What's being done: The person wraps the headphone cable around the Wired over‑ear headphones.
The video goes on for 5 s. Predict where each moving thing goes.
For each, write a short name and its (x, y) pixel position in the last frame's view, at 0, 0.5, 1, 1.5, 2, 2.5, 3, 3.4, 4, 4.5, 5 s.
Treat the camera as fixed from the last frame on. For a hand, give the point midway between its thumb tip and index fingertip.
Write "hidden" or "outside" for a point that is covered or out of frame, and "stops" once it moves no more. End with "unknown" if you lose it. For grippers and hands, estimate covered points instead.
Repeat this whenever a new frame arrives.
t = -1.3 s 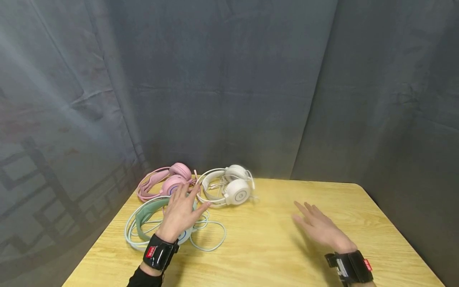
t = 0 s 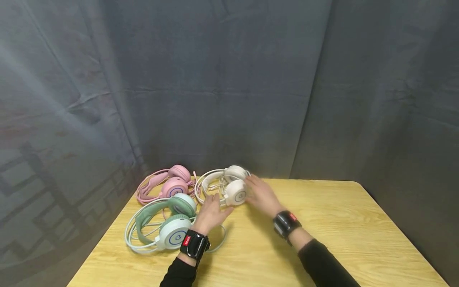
white over-ear headphones: (224, 187) (223, 187) (229, 189) (243, 190) (245, 193) (242, 193) (227, 184) (224, 178) (223, 178) (224, 176) (230, 176)
white headphone cable: (216, 187) (216, 187) (216, 187) (216, 187) (216, 187) (216, 187) (216, 187) (248, 191) (251, 197) (272, 207) (283, 204)
left hand: (227, 203) (226, 205) (224, 203) (219, 190) (224, 196) (217, 189) (205, 194) (203, 188) (202, 193) (201, 191) (208, 188)
right hand: (248, 190) (239, 190) (245, 199) (263, 203) (269, 206) (267, 205) (271, 201) (257, 206) (259, 208) (288, 221) (254, 206)

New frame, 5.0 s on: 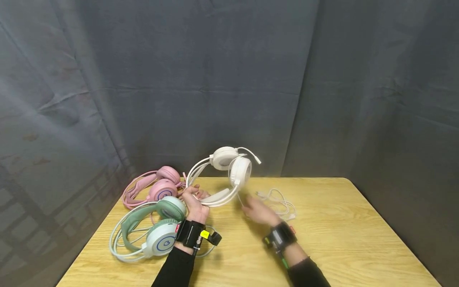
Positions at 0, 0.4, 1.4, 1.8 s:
white headphone cable: (275, 204) (274, 206) (260, 197) (263, 205)
right hand: (245, 206) (239, 208) (259, 194) (248, 185)

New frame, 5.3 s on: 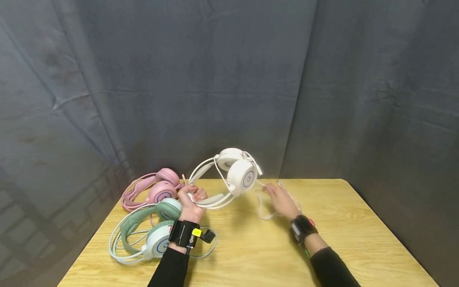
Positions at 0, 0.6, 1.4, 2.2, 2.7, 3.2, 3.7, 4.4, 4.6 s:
white over-ear headphones: hidden (233, 176) (237, 175) (232, 178) (233, 183) (231, 183) (228, 184) (220, 182) (220, 182)
white headphone cable: hidden (257, 207) (249, 215) (244, 214) (250, 215) (249, 216) (250, 214) (258, 189) (265, 181)

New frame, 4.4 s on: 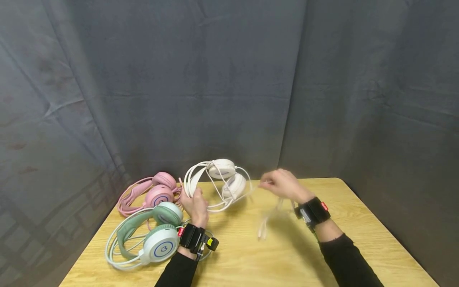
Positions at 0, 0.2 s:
white headphone cable: (254, 191) (260, 182)

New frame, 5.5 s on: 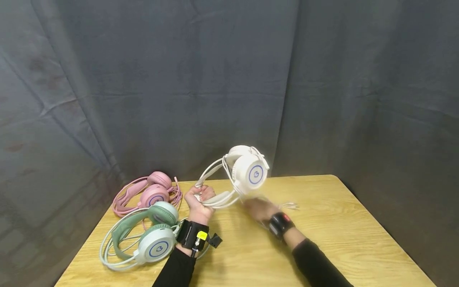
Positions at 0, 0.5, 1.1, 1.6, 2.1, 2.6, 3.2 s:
white over-ear headphones: (235, 175) (227, 181) (228, 178) (225, 182) (226, 181) (219, 176) (205, 176)
white headphone cable: hidden (235, 199) (240, 202) (240, 204) (240, 203) (243, 196) (247, 192)
left hand: (201, 192) (197, 194) (203, 182) (200, 185) (200, 192) (194, 188) (186, 188)

